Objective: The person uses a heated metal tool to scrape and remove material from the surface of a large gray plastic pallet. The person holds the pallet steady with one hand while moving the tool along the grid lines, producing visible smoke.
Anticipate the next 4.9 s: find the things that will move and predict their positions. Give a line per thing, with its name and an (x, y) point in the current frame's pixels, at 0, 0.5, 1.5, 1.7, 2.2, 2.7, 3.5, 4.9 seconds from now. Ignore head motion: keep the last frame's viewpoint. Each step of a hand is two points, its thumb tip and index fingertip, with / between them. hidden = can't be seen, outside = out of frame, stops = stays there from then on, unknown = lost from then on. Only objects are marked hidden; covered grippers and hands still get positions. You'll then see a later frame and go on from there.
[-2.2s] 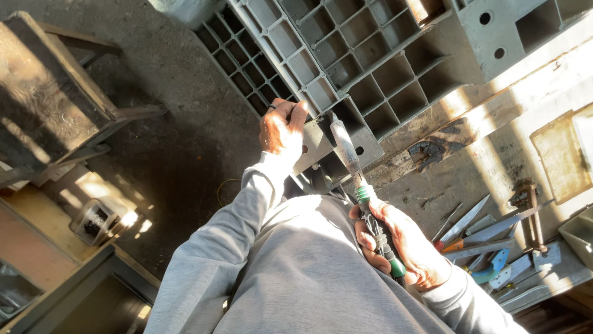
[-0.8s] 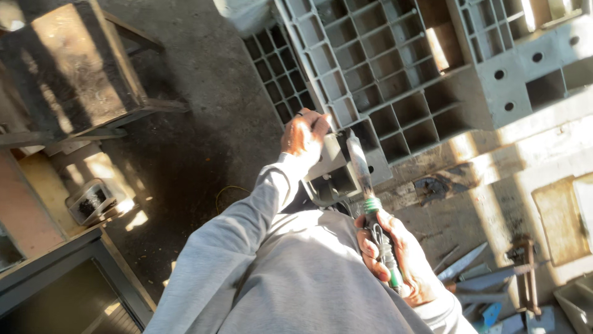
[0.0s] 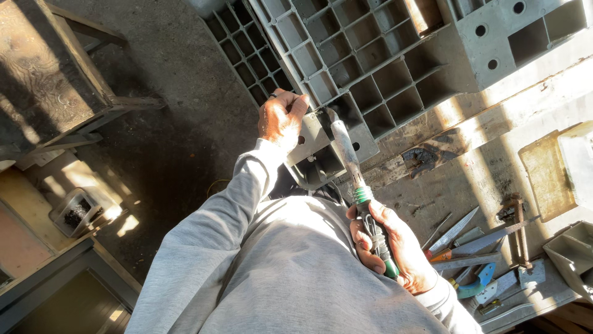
soldering iron with green and black handle: (359, 186) (356, 185) (356, 184) (355, 180) (343, 176) (348, 185) (343, 187) (361, 189)
left hand: (307, 97)/(302, 108) (308, 98)/(302, 110) (305, 97)/(302, 107) (304, 95)/(301, 106) (304, 86)/(300, 91) (391, 58)/(383, 51) (380, 53)/(347, 56) (377, 55)/(340, 67)
right hand: (375, 204)/(351, 216) (369, 200)/(348, 215) (370, 198)/(348, 213) (367, 194)/(346, 210) (355, 191)/(331, 206) (355, 201)/(325, 202) (348, 207)/(318, 205) (364, 208)/(345, 216)

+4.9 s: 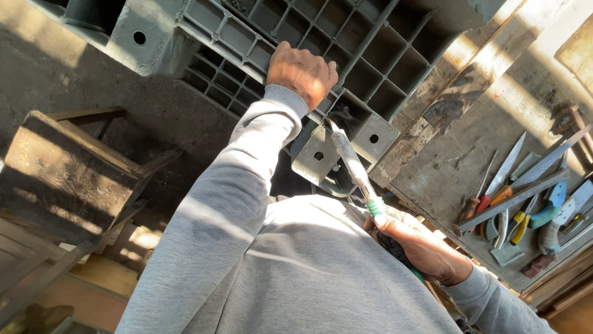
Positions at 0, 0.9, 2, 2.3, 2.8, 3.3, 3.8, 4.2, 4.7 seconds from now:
soldering iron with green and black handle: (371, 198) (382, 193) (360, 204) (356, 209) (356, 207) (366, 204) (367, 201) (369, 197) (370, 197)
left hand: (331, 64)/(303, 91) (332, 72)/(304, 98) (329, 60)/(312, 70) (334, 54)/(304, 80) (334, 53)/(303, 80) (333, 50)/(304, 76) (329, 52)/(303, 74) (330, 52)/(301, 76) (329, 51)/(299, 78)
right hand: (380, 218)/(367, 230) (396, 211)/(381, 217) (371, 223)/(356, 234) (364, 232)/(344, 233) (365, 231)/(347, 233) (376, 219)/(360, 229) (377, 215)/(363, 231) stops

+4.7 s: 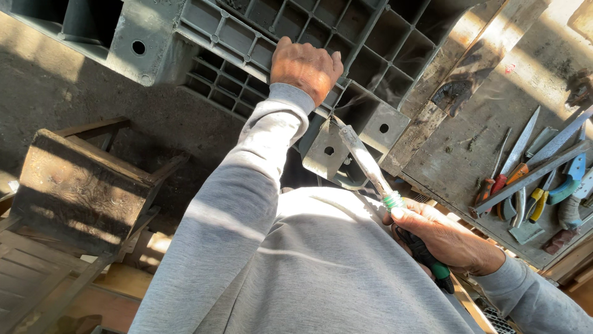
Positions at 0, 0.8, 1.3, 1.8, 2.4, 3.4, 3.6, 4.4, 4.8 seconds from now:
soldering iron with green and black handle: (389, 196) (392, 195) (385, 199) (363, 210) (348, 208) (345, 202) (345, 202) (348, 202) (362, 184)
left hand: (337, 55)/(309, 84) (337, 61)/(314, 77) (348, 54)/(320, 82) (324, 109)/(351, 52) (319, 93)/(337, 61) (317, 87)/(335, 64) (318, 86)/(335, 63) (320, 89)/(337, 62) (324, 95)/(345, 44)
right hand: (395, 214)/(388, 228) (400, 212)/(394, 226) (390, 216)/(385, 223) (357, 233)/(355, 227) (341, 230)/(342, 227) (336, 222)/(339, 227) (336, 222)/(339, 225) (340, 223)/(344, 217) (352, 207)/(361, 195)

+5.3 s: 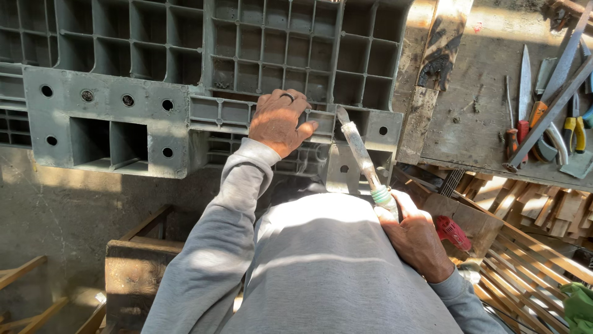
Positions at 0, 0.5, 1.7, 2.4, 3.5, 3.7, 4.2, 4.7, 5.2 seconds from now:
soldering iron with green and black handle: (377, 186) (379, 187) (366, 183) (354, 176) (306, 165) (303, 163) (300, 158) (302, 158) (298, 164)
left hand: (314, 125)/(305, 108) (312, 124)/(304, 106) (308, 103)/(296, 107) (282, 150)/(276, 104) (277, 126)/(262, 97) (277, 126)/(270, 88) (273, 127)/(262, 90) (276, 124)/(259, 91) (276, 124)/(266, 88)
right hand: (380, 211)/(387, 191) (384, 209)/(388, 194) (377, 203)/(367, 213) (359, 201)/(353, 194) (299, 189)/(291, 199) (296, 186)/(287, 197) (287, 181)/(285, 189) (295, 183)/(283, 200) (290, 187)/(279, 203)

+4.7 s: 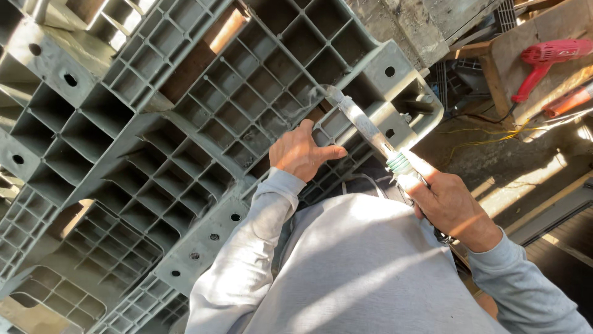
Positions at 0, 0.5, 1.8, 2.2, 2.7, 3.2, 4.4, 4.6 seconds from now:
soldering iron with green and black handle: (394, 159) (393, 162) (399, 165) (399, 163) (391, 173) (394, 170) (404, 166) (401, 164)
right hand: (410, 185)/(413, 203) (407, 188)/(411, 204) (411, 192)/(421, 199) (413, 191)/(422, 197) (407, 198)/(404, 200) (406, 195)/(415, 209) (417, 187)/(409, 178) (416, 189)/(416, 195)

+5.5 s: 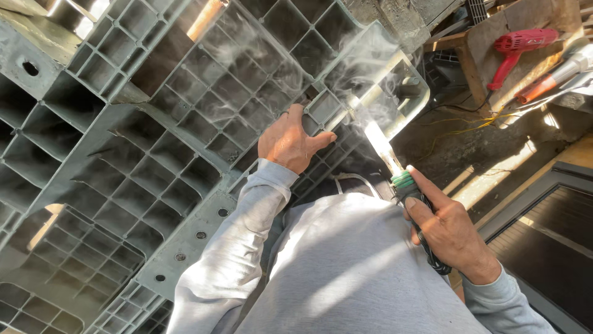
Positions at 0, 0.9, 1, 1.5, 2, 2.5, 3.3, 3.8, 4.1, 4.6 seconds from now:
soldering iron with green and black handle: (399, 176) (375, 193) (373, 193) (372, 195) (375, 198) (379, 196) (377, 184) (320, 206) (302, 219) (305, 222)
left hand: (335, 140)/(301, 116) (325, 143)/(300, 118) (324, 143)/(298, 119) (421, 310)/(452, 293) outside outside (426, 320)/(399, 294) (190, 213)/(189, 208) (180, 217)/(183, 206) (204, 203)/(215, 189)
right hand: (411, 205)/(413, 173) (383, 222)/(382, 195) (374, 224)/(379, 194) (374, 222)/(377, 194) (384, 223)/(371, 201) (388, 222)/(375, 201) (382, 212)/(380, 189) (354, 248)/(323, 214) (327, 242)/(307, 219) (327, 239)/(311, 215)

